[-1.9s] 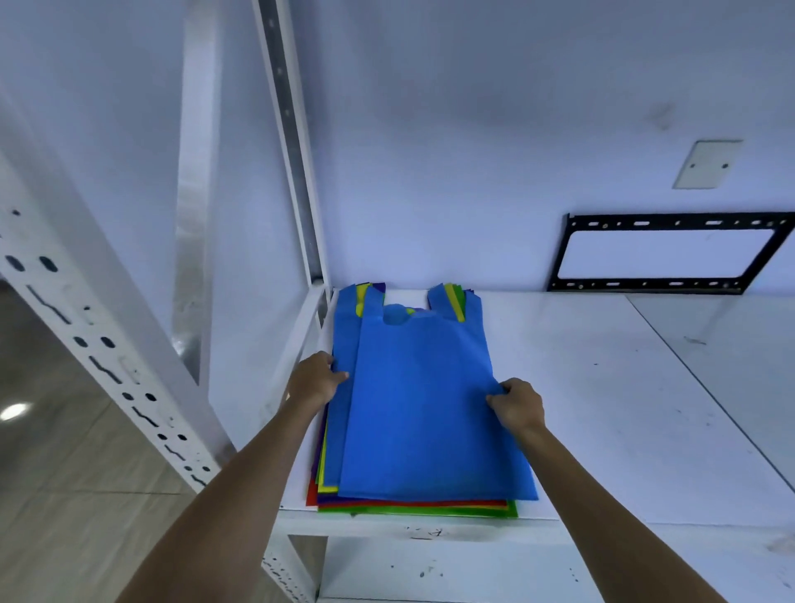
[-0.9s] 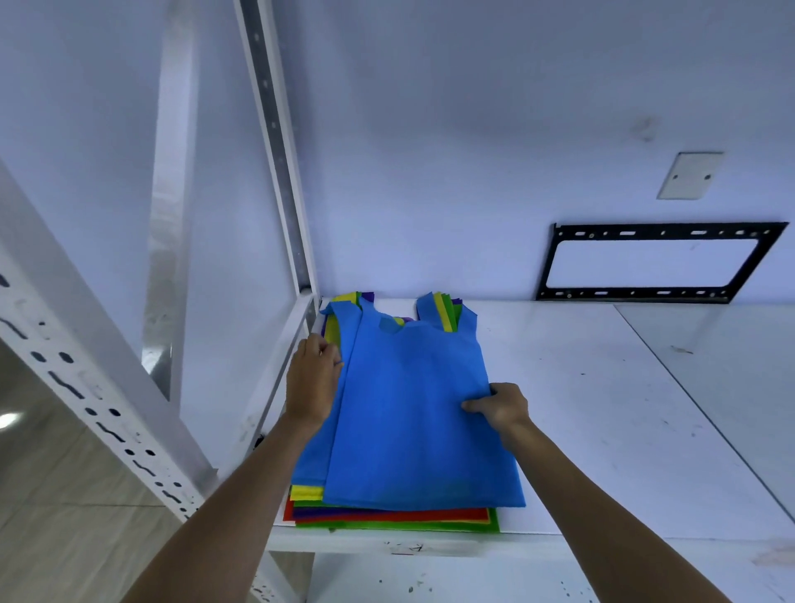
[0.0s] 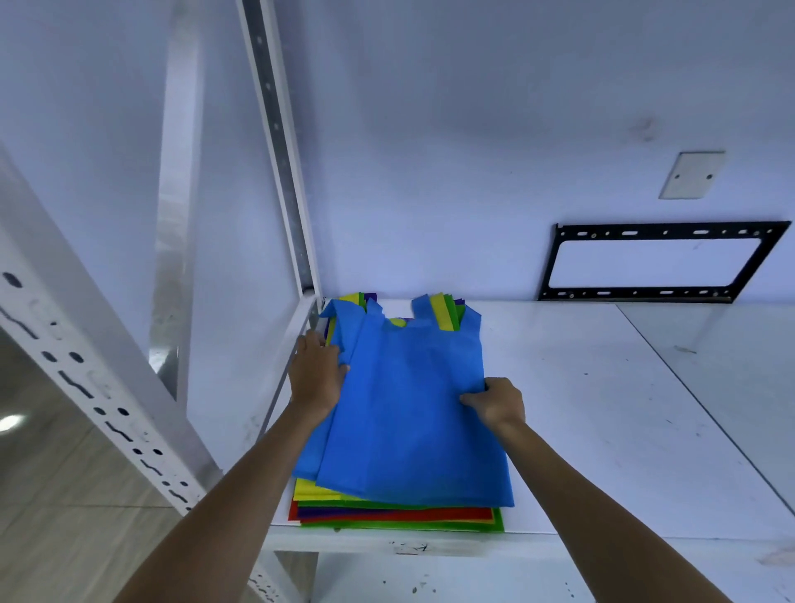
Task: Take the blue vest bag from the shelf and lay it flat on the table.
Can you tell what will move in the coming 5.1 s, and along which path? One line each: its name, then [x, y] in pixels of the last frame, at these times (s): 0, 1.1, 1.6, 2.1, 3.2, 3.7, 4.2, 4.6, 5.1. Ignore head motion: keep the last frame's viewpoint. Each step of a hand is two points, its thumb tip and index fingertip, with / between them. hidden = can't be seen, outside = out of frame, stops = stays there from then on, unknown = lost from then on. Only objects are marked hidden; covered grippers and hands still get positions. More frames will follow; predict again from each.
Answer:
blue vest bag: [407, 408] [396, 413] [384, 416] [377, 413] [443, 424] [467, 432] [602, 324] [644, 322] [609, 413]
left hand: [341, 360]/[331, 369] [343, 396]/[322, 390] [322, 391]/[322, 390] [337, 385]/[326, 384] [381, 381]/[365, 405] [399, 385]/[398, 381] [515, 300]/[527, 300] [565, 282]/[561, 255] [532, 372]/[525, 365]
right hand: [467, 399]/[484, 402] [452, 400]/[472, 379] [449, 407]/[438, 392] [416, 405]/[424, 392] [504, 388]/[486, 396] [544, 429]/[524, 421] [706, 300]/[693, 300] [748, 324]/[730, 302] [704, 441]/[694, 443]

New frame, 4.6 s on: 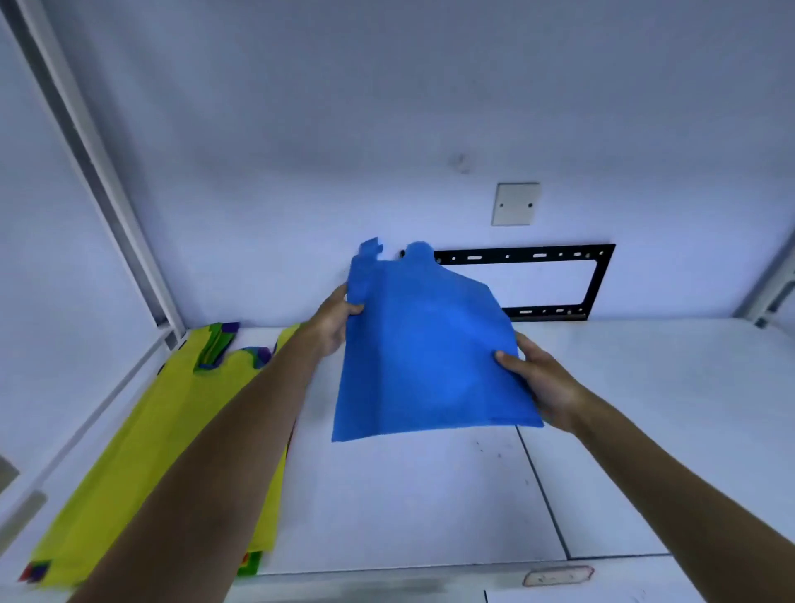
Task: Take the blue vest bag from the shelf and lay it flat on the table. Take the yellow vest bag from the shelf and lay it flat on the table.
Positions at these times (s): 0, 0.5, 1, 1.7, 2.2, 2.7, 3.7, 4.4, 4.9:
blue vest bag: [429, 348] [425, 438] stops
yellow vest bag: [174, 441] [174, 441] [174, 441] [230, 450] [230, 445] [239, 445] [240, 466] [235, 427] [400, 404]
left hand: [366, 310]/[370, 283] [360, 399]/[360, 392] [227, 373]/[232, 381] [128, 441]/[104, 446] [121, 414]/[95, 433] [152, 417]/[148, 415] [140, 426]/[139, 403] [128, 378]/[146, 361] [323, 351]/[329, 329]
right hand: [494, 349]/[488, 328] [492, 463]/[490, 464] [397, 405]/[410, 412] [267, 441]/[279, 440] [263, 444]/[258, 448] [246, 440]/[273, 430] [233, 462]/[261, 448] [231, 455]/[243, 440] [472, 446]/[461, 420]

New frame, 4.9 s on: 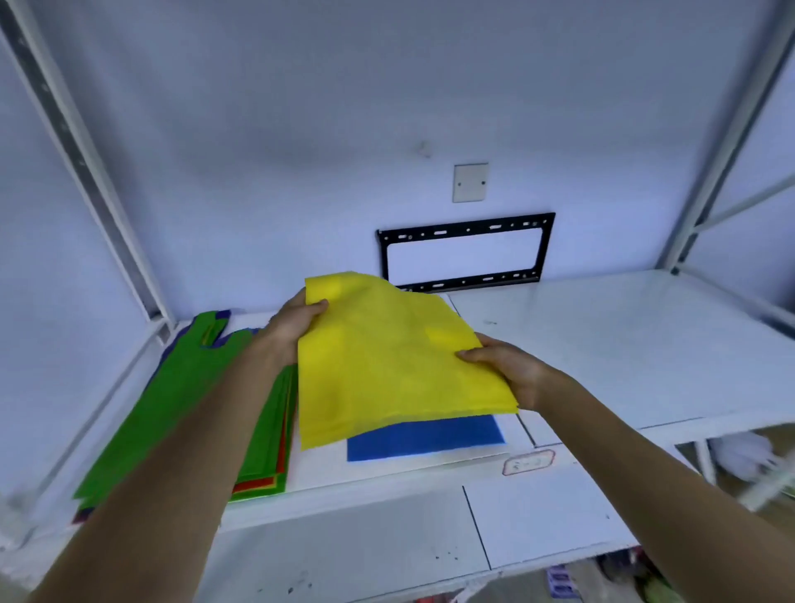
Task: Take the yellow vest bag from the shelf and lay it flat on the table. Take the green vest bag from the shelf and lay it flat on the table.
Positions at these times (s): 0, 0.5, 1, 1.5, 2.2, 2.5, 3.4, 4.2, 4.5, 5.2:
yellow vest bag: [391, 358] [531, 304] [556, 325] [559, 365] stops
green vest bag: [193, 404] [193, 404] [193, 404] [193, 404] [193, 404] [193, 404] [246, 409] [255, 417] [246, 420] [412, 378]
left hand: [328, 303]/[330, 288] [482, 266]/[473, 268] [507, 303]/[496, 299] [504, 344]/[483, 335] [378, 347]/[362, 347] [229, 385]/[221, 391] [120, 389]/[120, 399] [183, 385]/[176, 376] [192, 381]/[189, 383] [361, 323]/[358, 303]
right hand: [457, 355]/[447, 341] [604, 299]/[584, 281] [617, 333]/[604, 319] [619, 369]/[609, 363] [474, 341]/[466, 325] [352, 373]/[358, 364] [295, 388]/[297, 388] [267, 411]/[280, 403] [256, 405]/[259, 398] [495, 362]/[484, 341]

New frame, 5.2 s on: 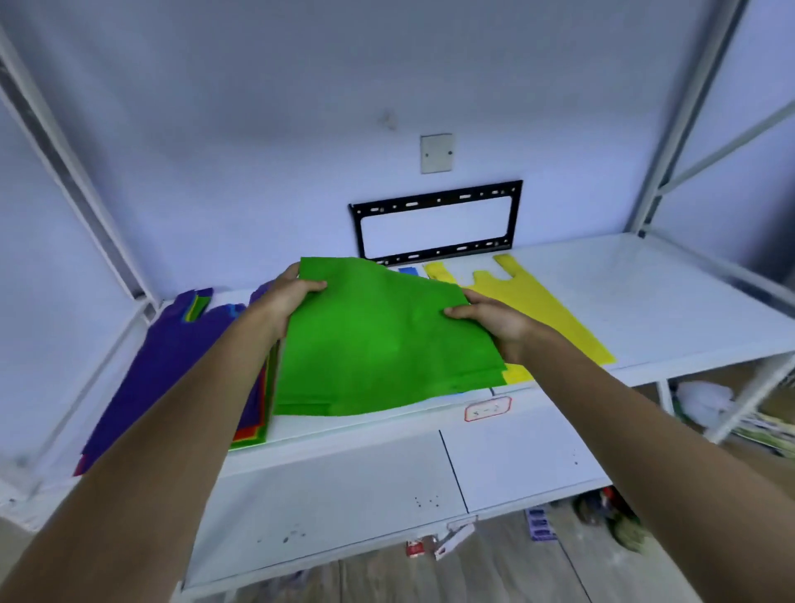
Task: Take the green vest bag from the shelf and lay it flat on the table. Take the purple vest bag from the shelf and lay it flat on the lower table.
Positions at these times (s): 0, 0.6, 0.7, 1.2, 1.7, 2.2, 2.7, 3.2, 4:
green vest bag: [379, 338] [563, 275] [574, 259] [610, 253] [614, 320] [601, 303] stops
purple vest bag: [174, 373] [174, 373] [174, 373] [174, 373] [174, 373] [174, 373] [174, 373] [174, 373] [249, 390]
left hand: [325, 287]/[322, 270] [522, 237]/[512, 233] [533, 224]/[530, 224] [574, 234]/[556, 221] [584, 297]/[561, 285] [574, 255]/[558, 255] [494, 287]/[472, 285] [303, 337]/[292, 341] [135, 351]/[131, 359]
right hand: [445, 315]/[437, 298] [641, 253]/[629, 243] [649, 235]/[636, 225] [682, 236]/[665, 226] [692, 305]/[674, 299] [677, 259]/[667, 250] [556, 283]/[544, 271] [381, 330]/[380, 315] [239, 368]/[267, 356]

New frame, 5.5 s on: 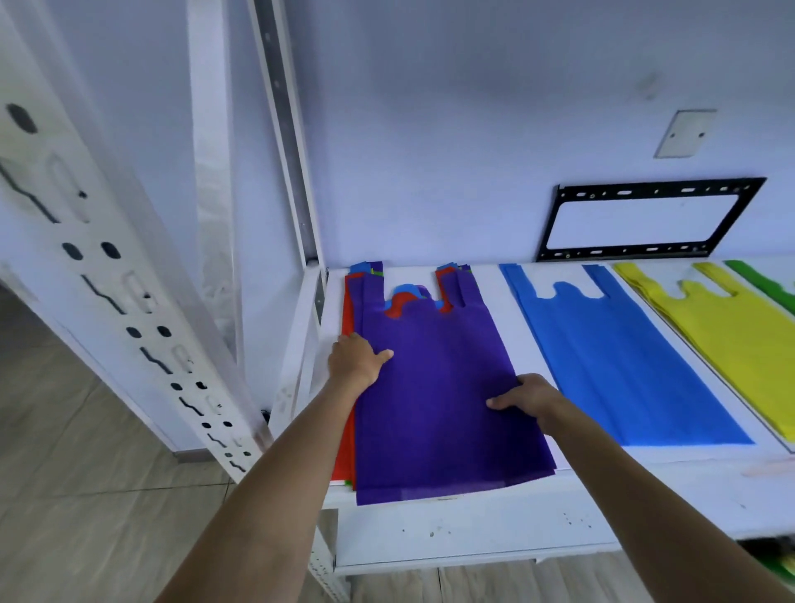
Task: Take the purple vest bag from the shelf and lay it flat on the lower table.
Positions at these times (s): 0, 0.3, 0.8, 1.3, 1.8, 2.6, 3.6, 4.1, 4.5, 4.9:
purple vest bag: [437, 395] [441, 396] [443, 415] [506, 562] outside [453, 448] [415, 488] [415, 492] [424, 523] [424, 523]
left hand: [390, 346]/[356, 343] [387, 355]/[368, 344] [399, 364]/[369, 367] [438, 516]/[430, 517] outside [400, 412]/[414, 415] [380, 473]/[372, 463] [372, 481]/[362, 456] [391, 512]/[388, 488] [425, 565]/[421, 529]
right hand: [487, 408]/[496, 394] [483, 403]/[491, 397] [493, 424]/[503, 417] outside/[612, 598] outside [492, 439]/[493, 425] [453, 493]/[459, 485] [455, 490]/[464, 474] [477, 513]/[482, 496] [534, 573]/[530, 551]

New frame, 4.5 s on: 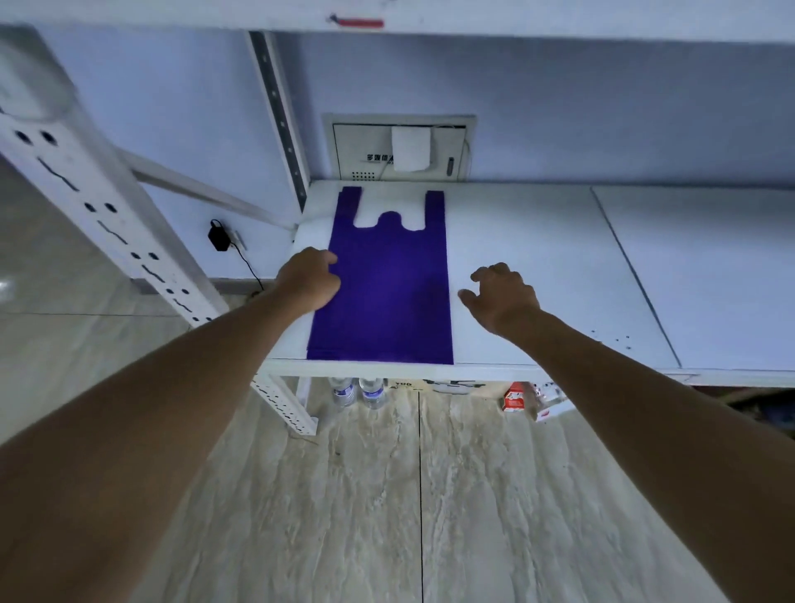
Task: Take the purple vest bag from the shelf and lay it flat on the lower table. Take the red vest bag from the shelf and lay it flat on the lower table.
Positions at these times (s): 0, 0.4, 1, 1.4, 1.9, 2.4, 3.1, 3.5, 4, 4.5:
red vest bag: [354, 26] [354, 26] [354, 26] [390, 129] [414, 145] [405, 151] [401, 138] [409, 143] [412, 156] [443, 168]
left hand: [331, 276]/[333, 252] [294, 179]/[312, 152] unknown
right hand: [464, 285]/[476, 273] [571, 220]/[562, 225] outside outside outside outside outside outside outside unknown

